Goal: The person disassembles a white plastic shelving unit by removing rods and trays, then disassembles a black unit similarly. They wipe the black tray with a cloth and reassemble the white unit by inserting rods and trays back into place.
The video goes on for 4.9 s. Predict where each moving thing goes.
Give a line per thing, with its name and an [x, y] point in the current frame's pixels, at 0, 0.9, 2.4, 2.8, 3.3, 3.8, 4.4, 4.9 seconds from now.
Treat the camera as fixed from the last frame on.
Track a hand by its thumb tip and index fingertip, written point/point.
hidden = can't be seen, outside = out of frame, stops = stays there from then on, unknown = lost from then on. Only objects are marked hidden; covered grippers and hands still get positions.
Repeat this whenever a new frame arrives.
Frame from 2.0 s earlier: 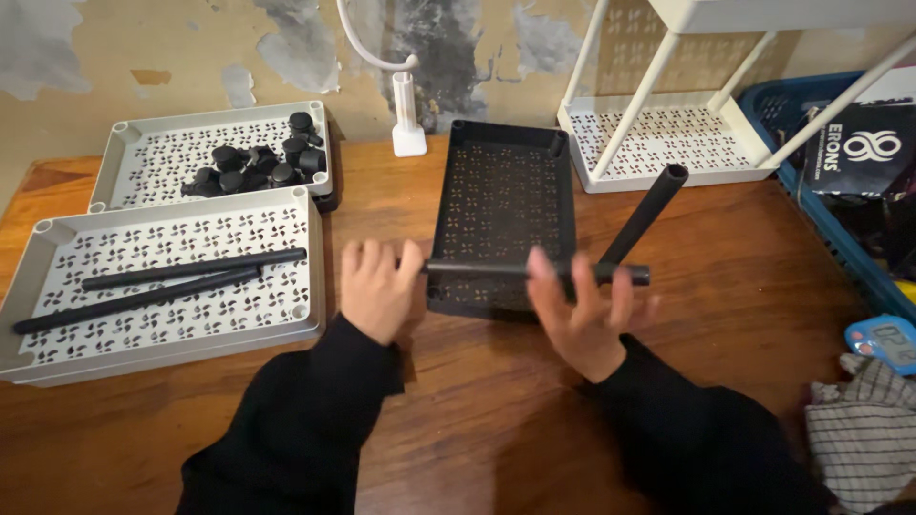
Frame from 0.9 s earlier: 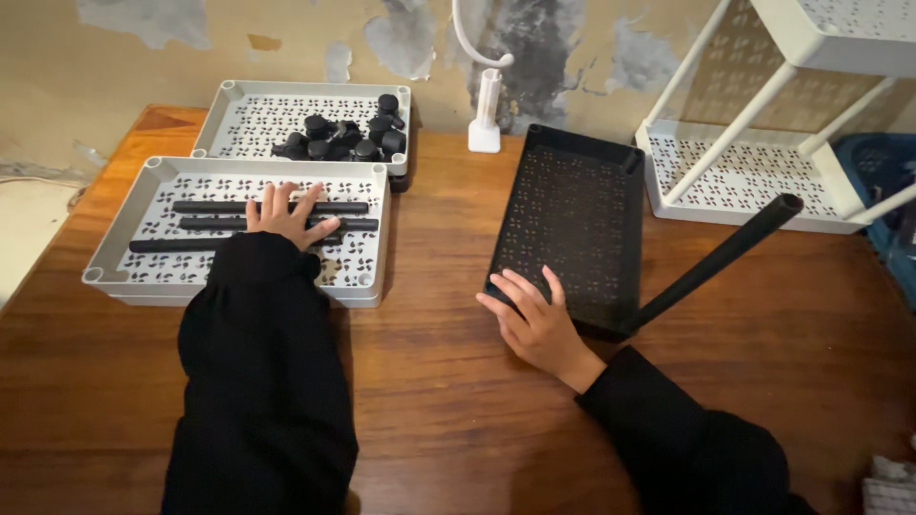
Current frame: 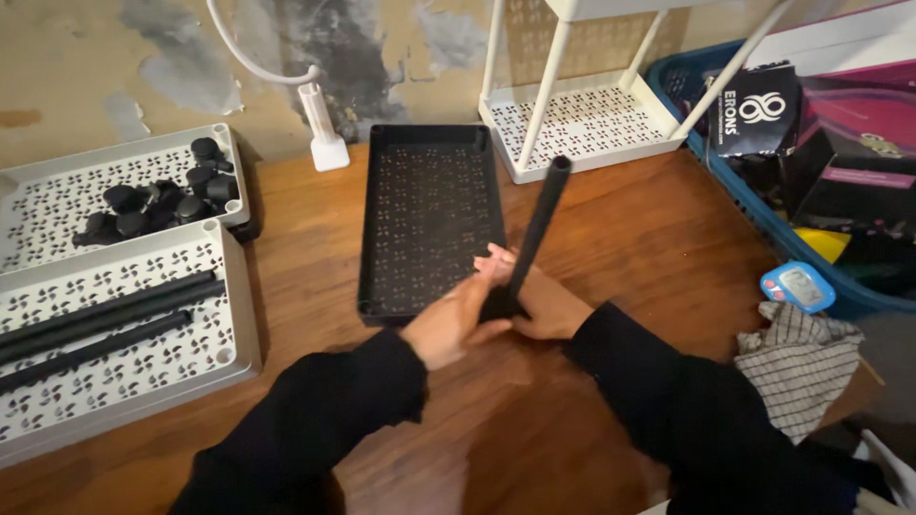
black rod: [537, 229] [517, 248] [234, 304] [82, 352] [97, 389] [67, 397] [67, 397] hidden
black perforated tray: [432, 222] [423, 224] [410, 229] [399, 232] [404, 231] [418, 226] [351, 257] outside
left hand: [505, 325]/[491, 253] [501, 320]/[503, 302] [225, 317]/[195, 311] [69, 362]/[62, 348] [133, 361]/[114, 330] [351, 309]/[347, 269] [309, 324]/[300, 298] [70, 411]/[17, 411]
right hand: [506, 317]/[481, 263] [488, 334]/[474, 277] [406, 337]/[384, 300] [406, 332]/[385, 301] [408, 333]/[387, 303] [443, 308]/[434, 293] [536, 264]/[520, 272] [370, 352]/[341, 355]

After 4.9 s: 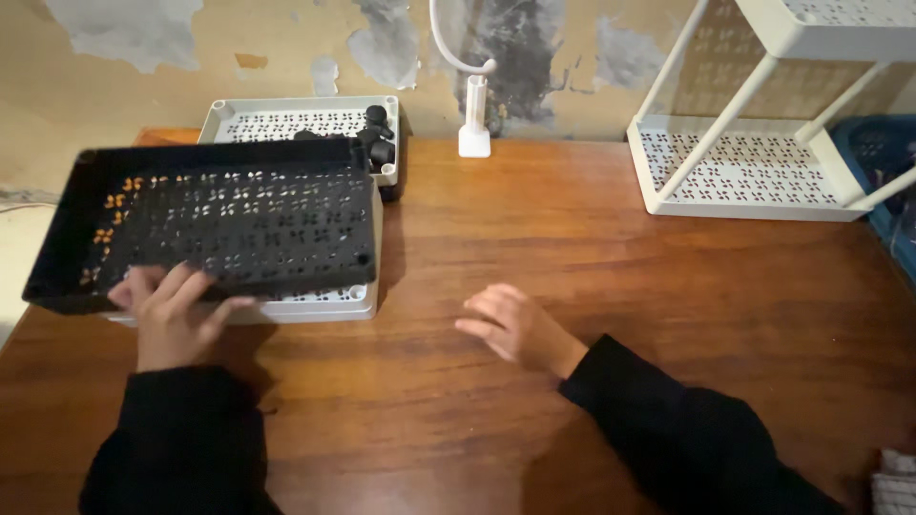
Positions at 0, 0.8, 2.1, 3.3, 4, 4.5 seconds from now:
black perforated tray: [212, 223] [264, 240] stops
white perforated tray: [842, 24] [842, 24] [842, 24] [774, 122] [677, 276] [566, 247]
white shelf tray with rods: [744, 169] [744, 169] [751, 169] [737, 251] [795, 161] [779, 166]
white rod: [668, 60] [668, 60] [668, 60] hidden [588, 81] [592, 62]
left hand: [244, 298]/[212, 286] [571, 262]/[577, 243] [597, 399]/[626, 376] [614, 215]/[640, 180] [498, 286]/[513, 266] [484, 242]/[497, 230]
right hand: [483, 328]/[460, 322] [403, 430]/[382, 386] [685, 220]/[697, 206] [834, 301]/[837, 279] [905, 382]/outside [706, 380]/[746, 296]

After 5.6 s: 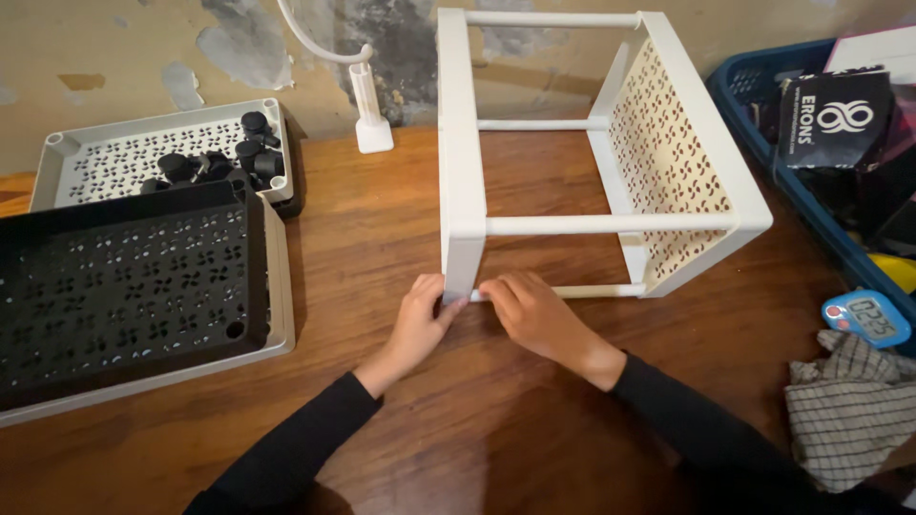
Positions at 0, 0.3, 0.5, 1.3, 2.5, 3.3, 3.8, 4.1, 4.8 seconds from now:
white perforated tray: [459, 154] [465, 159] [470, 161] [470, 161] [468, 159] [465, 156] [462, 152] [480, 139] [456, 151]
white shelf tray with rods: [673, 160] [674, 159] [684, 161] [686, 157] [685, 167] [684, 159] [684, 159] [729, 174] [782, 205]
white rod: [552, 19] [549, 22] [556, 21] [549, 22] [555, 20] [555, 22] [565, 20] [605, 59] [702, 154]
left hand: [463, 301]/[459, 291] [464, 311]/[464, 308] [467, 314]/[467, 306] [467, 313]/[466, 306] [466, 314]/[466, 306] [459, 304]/[460, 303] [450, 295]/[446, 293] [448, 294]/[446, 287] [391, 252]/[415, 226]
right hand: [492, 303]/[483, 289] [472, 319]/[481, 295] [472, 321]/[485, 294] [473, 320]/[487, 306] [489, 266]/[511, 238] [536, 255]/[564, 236] [559, 213]/[601, 248] [568, 281]/[605, 310] [513, 352]/[506, 322]

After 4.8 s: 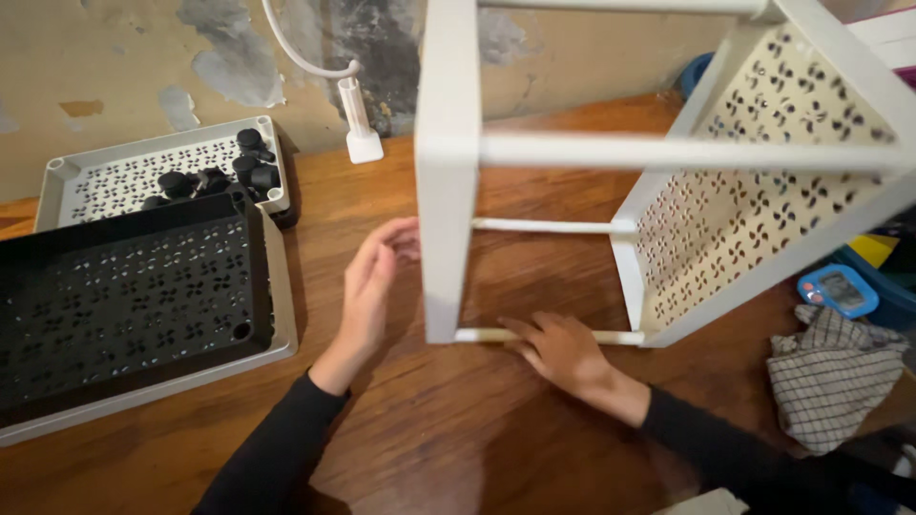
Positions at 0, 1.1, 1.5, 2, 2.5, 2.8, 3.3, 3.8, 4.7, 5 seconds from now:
white perforated tray: [448, 157] [452, 174] [467, 193] [483, 187] [484, 191] [490, 190] [493, 190] [492, 190] [481, 197] [482, 196]
white shelf tray with rods: [751, 193] [743, 162] [699, 201] [694, 189] [700, 193] [710, 197] [712, 196] [712, 199] [698, 201] [698, 201]
white rod: [680, 152] [654, 304] [579, 334] [585, 327] [590, 334] [595, 337] [599, 336] [594, 338] [570, 339] [572, 338]
left hand: [389, 250]/[411, 226] [425, 276]/[438, 266] [434, 291]/[450, 283] [478, 344]/[477, 326] [479, 346]/[474, 335] stops
right hand: [509, 346]/[502, 318] [504, 340]/[522, 289] [496, 349]/[491, 323] [499, 341]/[499, 313] [489, 350]/[496, 324] [491, 350]/[509, 326] [487, 354]/[513, 328] [486, 349]/[506, 321] [491, 287]/[533, 278] [496, 291]/[544, 278]

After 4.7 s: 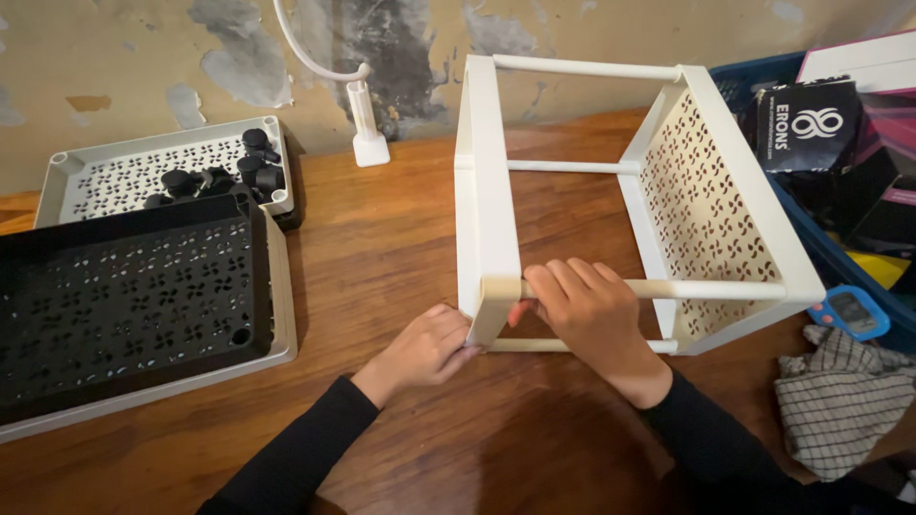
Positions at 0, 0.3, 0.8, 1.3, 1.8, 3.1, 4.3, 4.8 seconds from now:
white perforated tray: [487, 200] [487, 199] [483, 198] [482, 196] [467, 212] [404, 206] [429, 215] [429, 227]
white shelf tray with rods: [710, 209] [710, 208] [711, 186] [719, 162] [720, 154] stops
white rod: [575, 345] [577, 344] [588, 327] [607, 301] [610, 288] [620, 288] stops
left hand: [476, 351]/[476, 339] [478, 352]/[476, 338] [478, 353]/[481, 343] [492, 349]/[481, 328] [424, 293]/[437, 271] [293, 238]/[304, 220] [398, 276]/[407, 271] [355, 252]/[364, 240]
right hand: [499, 293]/[542, 284] [504, 297]/[552, 285] [513, 290]/[568, 278] [554, 229]/[591, 240] [559, 219]/[578, 186] [490, 286]/[499, 264] [506, 265]/[503, 245] [464, 345]/[459, 322]

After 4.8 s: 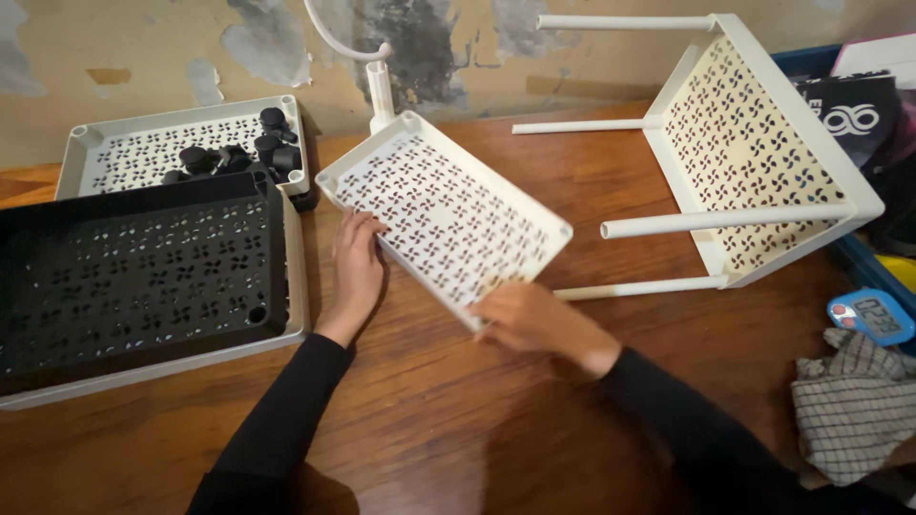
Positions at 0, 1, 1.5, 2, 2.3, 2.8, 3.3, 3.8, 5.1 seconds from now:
white perforated tray: [445, 219] [405, 249] stops
white shelf tray with rods: [753, 152] [753, 152] [753, 152] [758, 155] [746, 161] [738, 168] [719, 176] [732, 181] [727, 178]
white rod: [637, 288] [637, 288] [637, 288] [608, 279] [582, 287] [567, 297] [595, 262] [428, 227] [459, 223]
left hand: [371, 240]/[381, 228] [499, 358]/[519, 333] [521, 350]/[539, 321] [683, 310]/[693, 280] [667, 309]/[673, 286] [665, 316]/[650, 304] [602, 338]/[618, 324] [429, 277]/[439, 265] [721, 279]/[671, 244]
right hand: [477, 337]/[473, 314] [643, 290]/[627, 280] [752, 283]/[798, 259] [698, 280]/[751, 256] [690, 286]/[751, 255] [684, 294]/[759, 254] [660, 301]/[741, 264] [719, 286]/[804, 304] [764, 184]/[722, 184]

